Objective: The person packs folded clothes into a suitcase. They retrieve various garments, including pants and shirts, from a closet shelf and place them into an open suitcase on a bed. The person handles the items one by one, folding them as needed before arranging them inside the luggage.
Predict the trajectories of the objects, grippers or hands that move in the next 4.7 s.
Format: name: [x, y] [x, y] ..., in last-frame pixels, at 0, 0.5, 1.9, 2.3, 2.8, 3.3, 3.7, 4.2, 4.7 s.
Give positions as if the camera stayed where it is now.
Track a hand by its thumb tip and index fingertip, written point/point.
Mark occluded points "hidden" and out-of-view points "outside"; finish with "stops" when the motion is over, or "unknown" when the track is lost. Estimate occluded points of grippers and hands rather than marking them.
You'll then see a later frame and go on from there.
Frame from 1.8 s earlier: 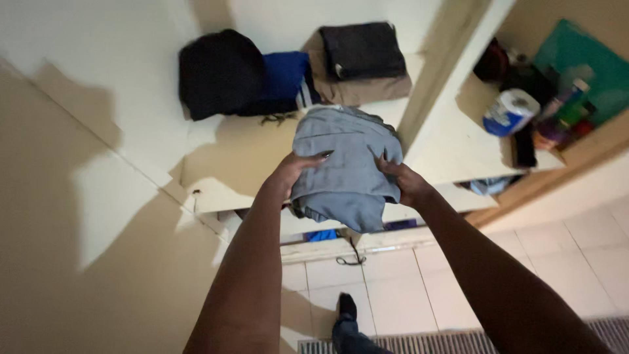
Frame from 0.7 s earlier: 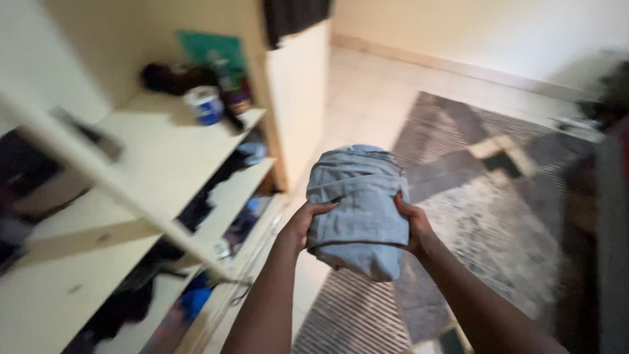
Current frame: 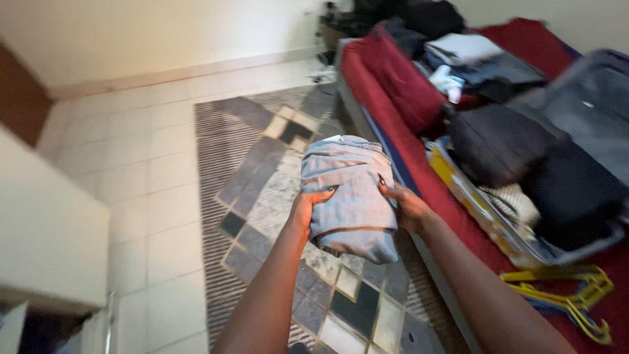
folded light blue jeans: [349, 199] [442, 174] [546, 206] [528, 223] [564, 218] [544, 99] [492, 53] [462, 35] [453, 23]
left hand: [330, 194]/[337, 188] [429, 160]/[433, 163] [513, 154]/[524, 135] [505, 152]/[513, 139] [503, 138]/[513, 134] [509, 65]/[511, 76] [475, 45]/[475, 49] [450, 29]/[451, 38] [441, 10]/[448, 12]
right hand: [382, 188]/[372, 182] [464, 192]/[456, 188] [552, 218]/[551, 220] [549, 234]/[533, 239] [594, 231]/[578, 235] [566, 110]/[557, 113] [509, 67]/[501, 71] [483, 49]/[475, 53] [491, 32]/[482, 37]

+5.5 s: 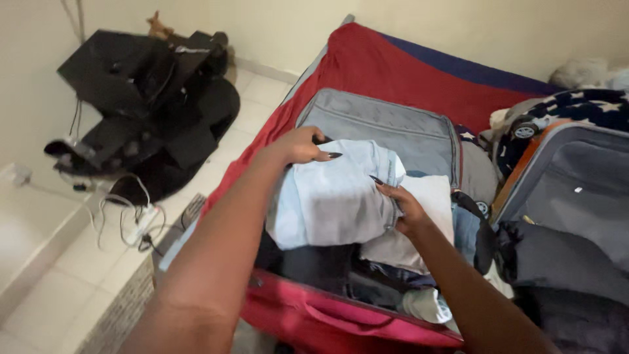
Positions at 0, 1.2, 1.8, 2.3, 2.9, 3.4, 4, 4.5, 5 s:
left hand: [328, 160]/[321, 139] [307, 208]/[329, 157] [311, 213]/[327, 158] [334, 185]/[343, 142] [444, 281]/[465, 228] outside outside unknown
right hand: [383, 186]/[370, 183] [314, 214]/[331, 166] [330, 209]/[347, 171] [374, 218]/[402, 185] [452, 322]/[490, 288] outside unknown

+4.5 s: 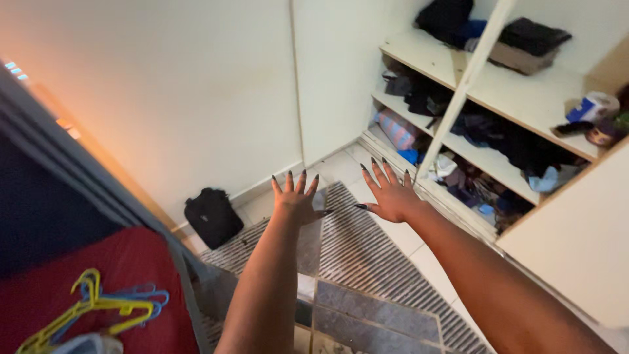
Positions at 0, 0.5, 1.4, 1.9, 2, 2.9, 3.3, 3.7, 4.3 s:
left hand: [331, 216]/[316, 178] [342, 168]/[340, 138] [380, 96]/[380, 74] [391, 69]/[399, 48] [394, 64]/[401, 45] [424, 37]/[431, 20] [428, 27]/[438, 8] [422, 18]/outside [428, 14]/outside
right hand: [365, 207]/[365, 172] [376, 164]/[381, 136] [404, 100]/[412, 79] [414, 66]/[427, 47] [415, 60]/[427, 42] [442, 40]/[457, 28] [445, 34]/[462, 23] [443, 28]/[460, 18] [456, 25]/[472, 13]

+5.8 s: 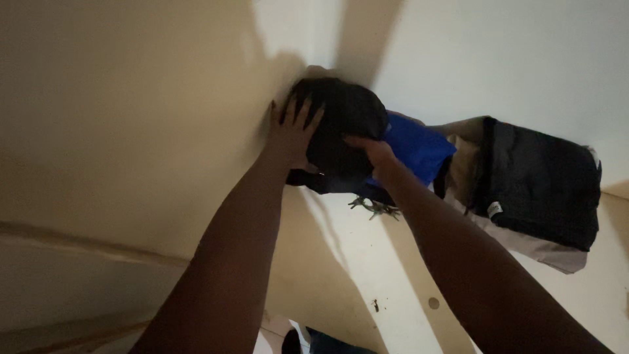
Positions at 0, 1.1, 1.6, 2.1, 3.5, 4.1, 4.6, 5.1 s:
folded black garment: [334, 130] [327, 139] [326, 147] [328, 155] [318, 197] [341, 245] [352, 314] outside
left hand: [314, 176]/[322, 107] [312, 194]/[322, 131] [319, 202]/[323, 146] [312, 173]/[297, 146] [276, 217]/[292, 207] [291, 240]/[297, 222] [302, 323]/[298, 289] outside
right hand: [348, 139]/[348, 141] [340, 136]/[363, 84] [343, 154]/[349, 105] [347, 162]/[364, 115] [362, 191]/[355, 172] [392, 265]/[385, 232] [423, 324]/[403, 289] outside

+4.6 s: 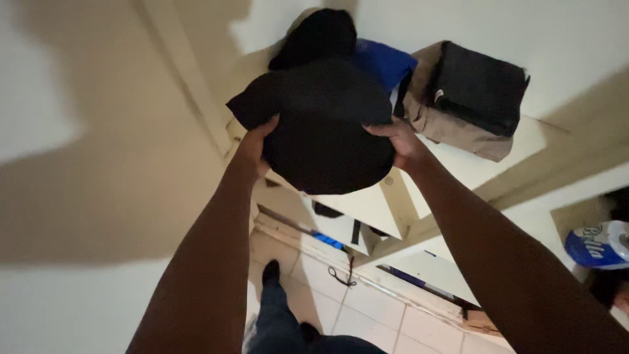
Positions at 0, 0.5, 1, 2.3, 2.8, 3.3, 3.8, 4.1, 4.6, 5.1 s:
folded black garment: [317, 128] [272, 237] outside hidden hidden hidden hidden hidden hidden hidden
left hand: [278, 113]/[279, 122] [215, 268]/[218, 244] outside unknown
right hand: [368, 126]/[358, 115] [322, 222]/[305, 197] outside unknown

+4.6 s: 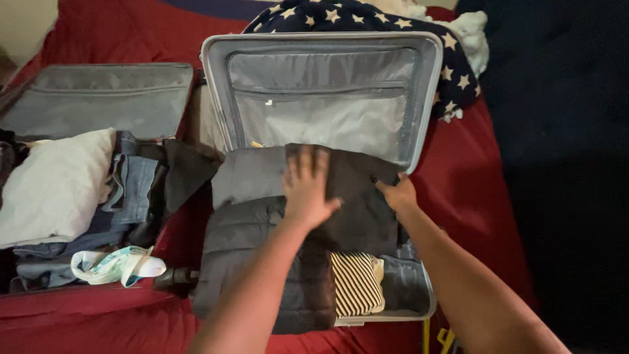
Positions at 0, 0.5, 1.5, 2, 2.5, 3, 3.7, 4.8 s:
left hand: [337, 202]/[319, 153] [334, 228]/[349, 188] [306, 250]/[313, 208] [269, 291]/[278, 245] [241, 339]/[253, 291] outside/[269, 329] outside outside
right hand: [377, 182]/[397, 172] [387, 184]/[406, 165] [363, 250]/[378, 208] [336, 305]/[351, 255] outside/[342, 315] outside outside outside

